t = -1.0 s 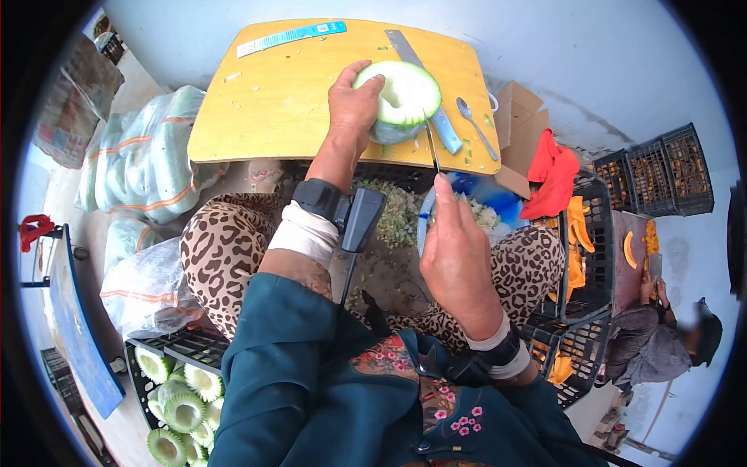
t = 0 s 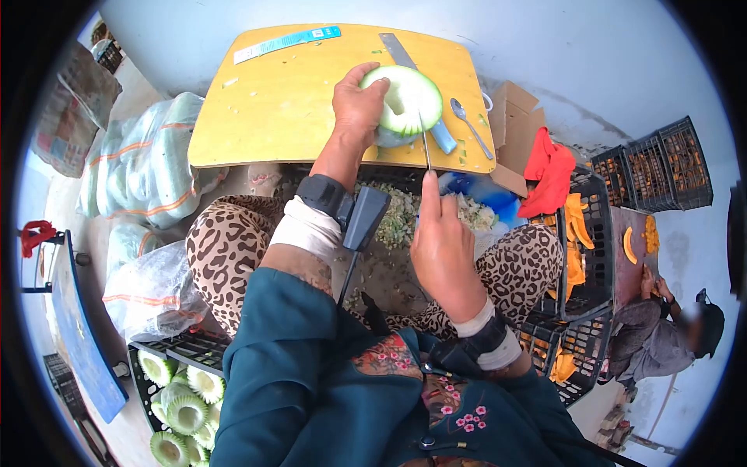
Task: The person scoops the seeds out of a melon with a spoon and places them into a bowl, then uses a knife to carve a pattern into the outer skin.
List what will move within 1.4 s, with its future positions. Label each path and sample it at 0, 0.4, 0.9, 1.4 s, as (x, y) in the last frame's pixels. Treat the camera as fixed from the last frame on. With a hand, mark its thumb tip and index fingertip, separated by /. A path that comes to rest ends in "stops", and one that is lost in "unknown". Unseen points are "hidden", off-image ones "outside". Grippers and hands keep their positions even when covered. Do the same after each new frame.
narrow carving knife: (426, 149) (447, 152) (428, 143) (426, 141)
right hand: (425, 226)/(432, 178) (455, 228)/(462, 188) (440, 202)/(442, 163) (440, 206)/(440, 162)

